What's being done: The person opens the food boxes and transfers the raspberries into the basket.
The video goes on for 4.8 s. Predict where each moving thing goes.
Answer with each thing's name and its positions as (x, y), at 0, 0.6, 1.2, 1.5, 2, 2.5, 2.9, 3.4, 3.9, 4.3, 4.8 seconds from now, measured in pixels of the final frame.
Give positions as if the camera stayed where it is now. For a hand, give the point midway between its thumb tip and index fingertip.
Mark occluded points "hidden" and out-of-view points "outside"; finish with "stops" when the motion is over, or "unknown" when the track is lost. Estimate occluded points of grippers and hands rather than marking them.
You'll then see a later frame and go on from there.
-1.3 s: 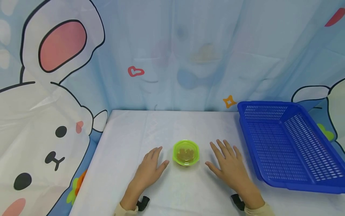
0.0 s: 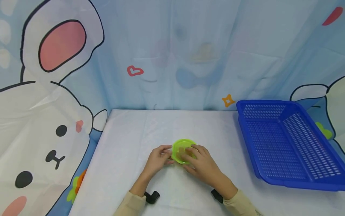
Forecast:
green plastic lid: (184, 151) (184, 150) (184, 150) (185, 146) (190, 139) (201, 133) (198, 127) (194, 125) stops
right hand: (192, 160) (190, 160) (190, 158) (192, 153) (204, 143) (217, 130) (215, 122) (212, 121) (214, 119) (218, 120) (217, 121)

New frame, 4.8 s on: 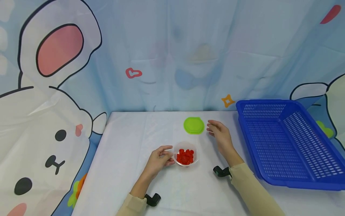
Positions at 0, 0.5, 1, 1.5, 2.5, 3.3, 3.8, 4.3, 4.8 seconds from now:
red raspberry: hidden hidden hidden hidden hidden (188, 152) (189, 146) (198, 136) (212, 125)
right hand: (217, 122) (210, 130) (202, 140) (195, 150) (194, 157) (195, 152) (199, 145) (208, 136) (222, 125)

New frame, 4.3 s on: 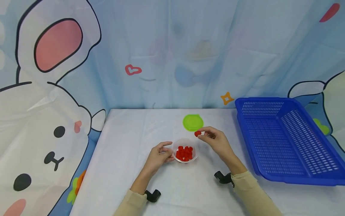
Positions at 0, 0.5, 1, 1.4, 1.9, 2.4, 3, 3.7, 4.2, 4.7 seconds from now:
red raspberry: (198, 133) (212, 122) (248, 103) (250, 107) (247, 116) (246, 118) stops
right hand: (207, 133) (221, 122) (255, 103) (257, 106) (253, 115) (250, 118) (256, 110) (222, 119) (203, 135) (194, 145)

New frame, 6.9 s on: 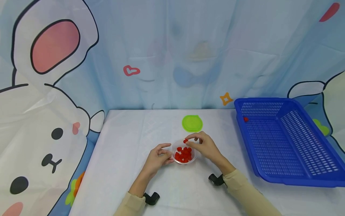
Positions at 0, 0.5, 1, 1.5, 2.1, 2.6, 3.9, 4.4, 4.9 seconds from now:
red raspberry: (185, 141) (198, 134) (226, 118) (253, 107) (252, 118) (251, 121) stops
right hand: (195, 140) (207, 133) (234, 117) (260, 106) (261, 116) (261, 116) (210, 128) (198, 140) (195, 149)

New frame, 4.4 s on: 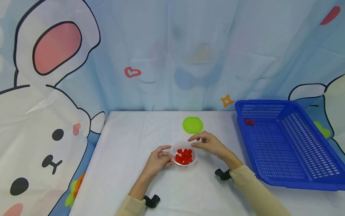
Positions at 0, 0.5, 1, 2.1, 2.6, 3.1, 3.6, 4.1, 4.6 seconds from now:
red raspberry: hidden hidden hidden (185, 151) (187, 144) (196, 137) (224, 121) (254, 109) (259, 116)
right hand: (199, 142) (195, 151) (196, 153) (193, 151) (197, 144) (205, 138) (233, 121) (261, 109) (268, 116)

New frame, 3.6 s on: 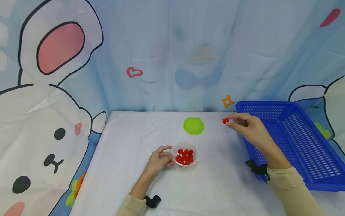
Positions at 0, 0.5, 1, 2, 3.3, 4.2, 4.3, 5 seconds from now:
red raspberry: (225, 121) (255, 110) (260, 116) (259, 124) stops
right hand: (234, 121) (262, 109) (268, 116) (260, 105) (194, 146) (192, 156) stops

